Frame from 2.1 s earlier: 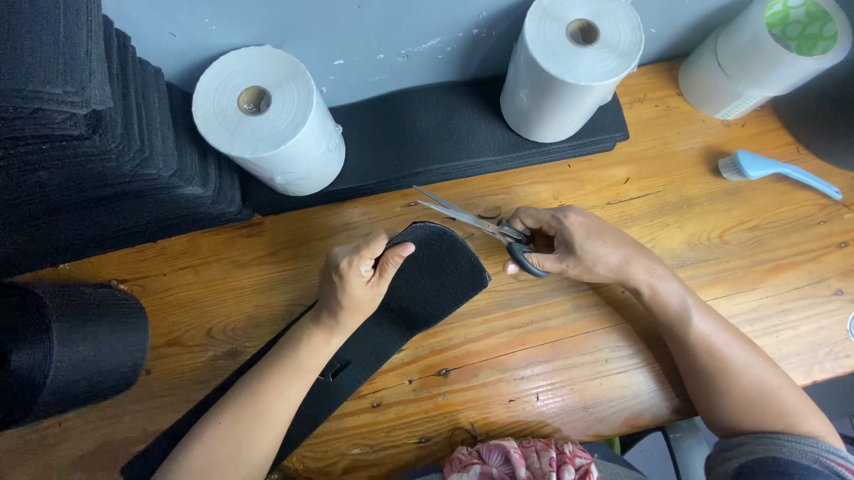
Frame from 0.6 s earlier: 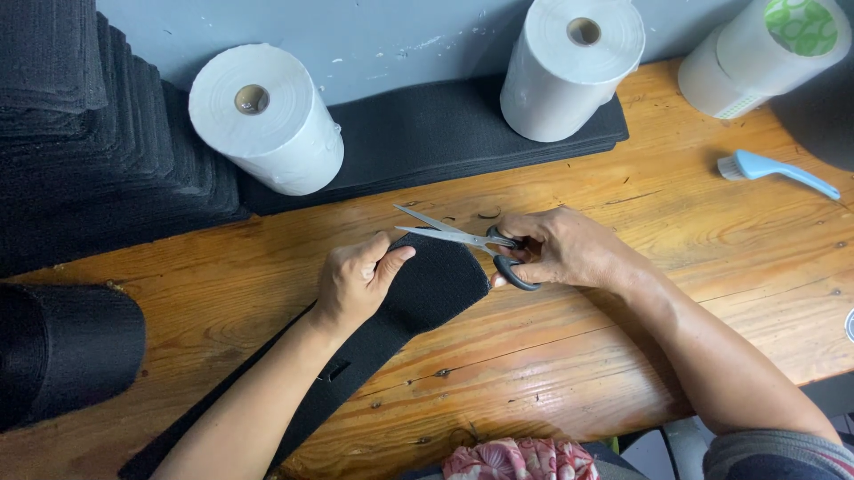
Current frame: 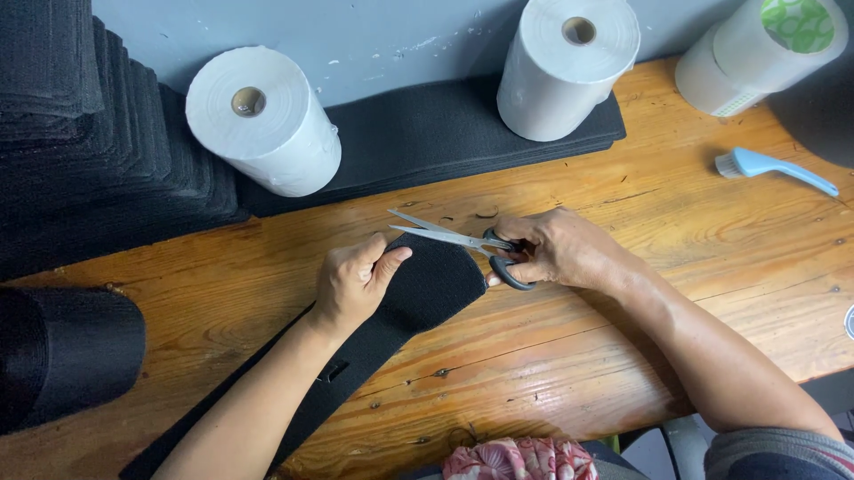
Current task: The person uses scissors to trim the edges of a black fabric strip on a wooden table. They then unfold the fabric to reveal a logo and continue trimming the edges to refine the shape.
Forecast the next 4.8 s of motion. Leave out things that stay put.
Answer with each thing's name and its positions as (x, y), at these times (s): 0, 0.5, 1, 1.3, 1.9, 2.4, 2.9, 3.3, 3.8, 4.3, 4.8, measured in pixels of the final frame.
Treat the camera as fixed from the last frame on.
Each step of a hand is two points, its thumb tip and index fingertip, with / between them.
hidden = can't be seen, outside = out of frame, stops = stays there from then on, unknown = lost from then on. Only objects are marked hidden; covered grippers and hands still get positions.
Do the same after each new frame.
black-handled scissors: (474, 243) (473, 242) (469, 237) (467, 239) (512, 191) (496, 209) (482, 225) (496, 217) (490, 208) (493, 213) (471, 240)
left hand: (402, 250)/(386, 265) (404, 250)/(385, 265) (404, 246)/(379, 267) (408, 249)/(380, 272) (403, 236)/(373, 264) (401, 237)/(373, 266) (410, 243)/(384, 265) (403, 243)/(401, 242) (396, 240)/(392, 238) (394, 235)/(395, 231) (356, 218)/(360, 216)
right hand: (495, 283)/(503, 253) (501, 278)/(499, 246) (495, 274)/(504, 248) (489, 275)/(500, 255) (498, 240)/(508, 240) (475, 264)/(484, 265) (483, 264)/(502, 263) (477, 253)/(491, 258) (478, 257)/(485, 258) (479, 253)/(487, 258) (468, 284)/(482, 287)

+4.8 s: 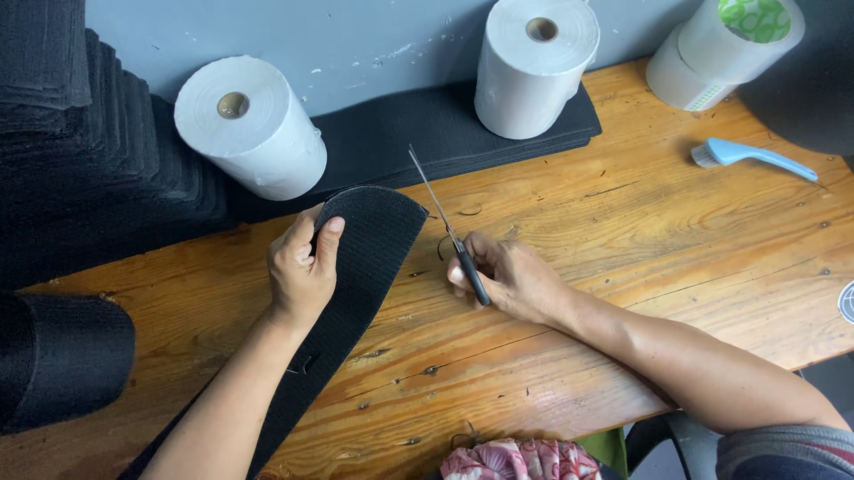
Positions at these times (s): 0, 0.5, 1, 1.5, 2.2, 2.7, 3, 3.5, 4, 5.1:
right hand: (448, 274)/(463, 279) (445, 278)/(455, 293) stops

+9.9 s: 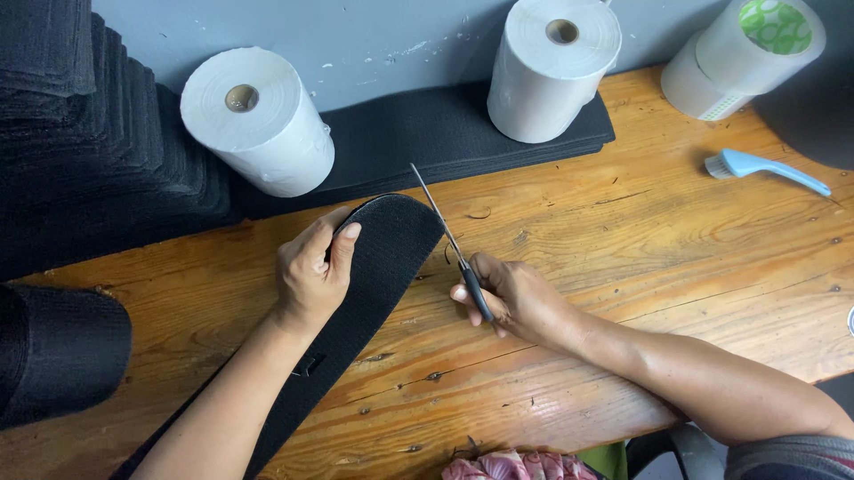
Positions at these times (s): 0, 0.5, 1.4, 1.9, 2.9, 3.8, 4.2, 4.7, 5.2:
black-handled scissors: (454, 245) (491, 199) (503, 203) (513, 200) (525, 172) (481, 215) (484, 212) (499, 193) (497, 203)
black fabric strip: (319, 348) (322, 347) (321, 348) (323, 346) (323, 346) (325, 370) (338, 378) (341, 368) (330, 352)
left hand: (352, 221)/(355, 216) (359, 224)/(362, 220) (377, 222)/(376, 223) (371, 223)/(369, 226) (380, 221)/(376, 219) (407, 247)/(394, 247) (432, 257)/(422, 254) (365, 300)/(372, 273) (358, 276)/(364, 260)
right hand: (454, 293)/(471, 302) (497, 234)/(514, 229) (527, 225)/(534, 202) (548, 218)/(545, 187) (539, 218)/(541, 191) (467, 257)/(478, 230) (467, 249)/(482, 224) (477, 235)/(493, 209) (470, 250)/(481, 224)

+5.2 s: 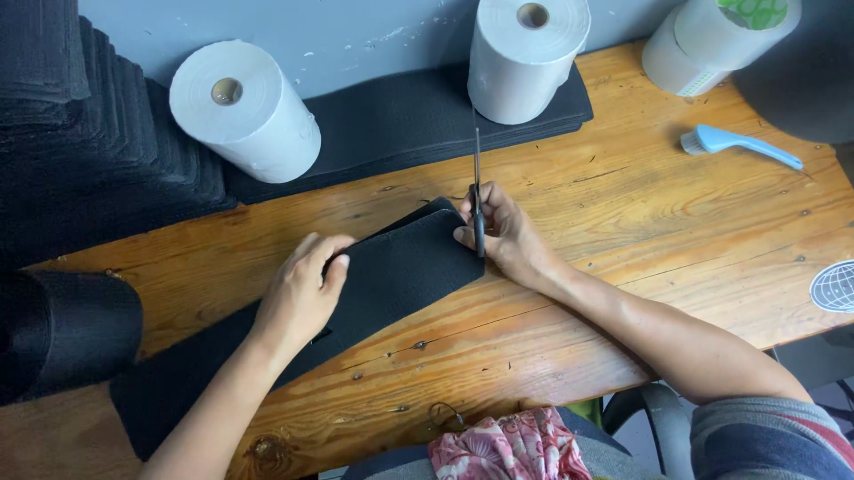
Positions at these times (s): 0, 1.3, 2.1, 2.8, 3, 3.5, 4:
black-handled scissors: (476, 187) (459, 210) (455, 216) (453, 224) (453, 221) (465, 212) (453, 230)
black fabric strip: (324, 327) (288, 314) stops
left hand: (347, 258)/(352, 243) (413, 221)/(414, 226) (412, 219)/(413, 221) (419, 223)/(417, 217) (419, 223)/(416, 217) (406, 222)/(407, 216) (405, 218)/(403, 212)
right hand: (451, 231)/(462, 206) (447, 250)/(456, 225) (452, 257)/(461, 234) (454, 261)/(461, 235) (461, 260)/(463, 235) (461, 259)/(466, 234) (458, 265)/(464, 233)

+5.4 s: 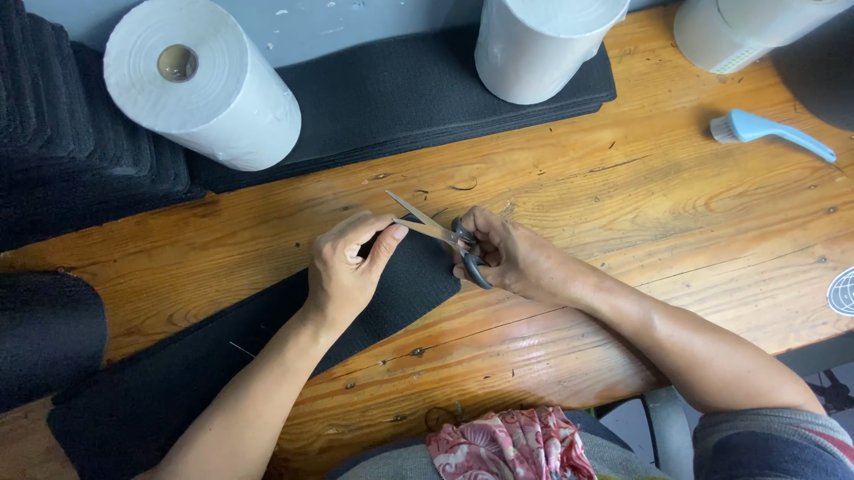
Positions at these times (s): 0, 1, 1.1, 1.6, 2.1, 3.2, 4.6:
black-handled scissors: (447, 236) (467, 245) (465, 248) (462, 249) stops
left hand: (401, 225)/(402, 228) (405, 246)/(408, 244) (406, 244)/(411, 245) (405, 246)/(408, 251) stops
right hand: (452, 275)/(456, 248) (484, 289)/(504, 256) (483, 291)/(502, 259) (480, 294)/(501, 262) (484, 296)/(502, 256) (473, 298)/(495, 257) (475, 297)/(498, 255)

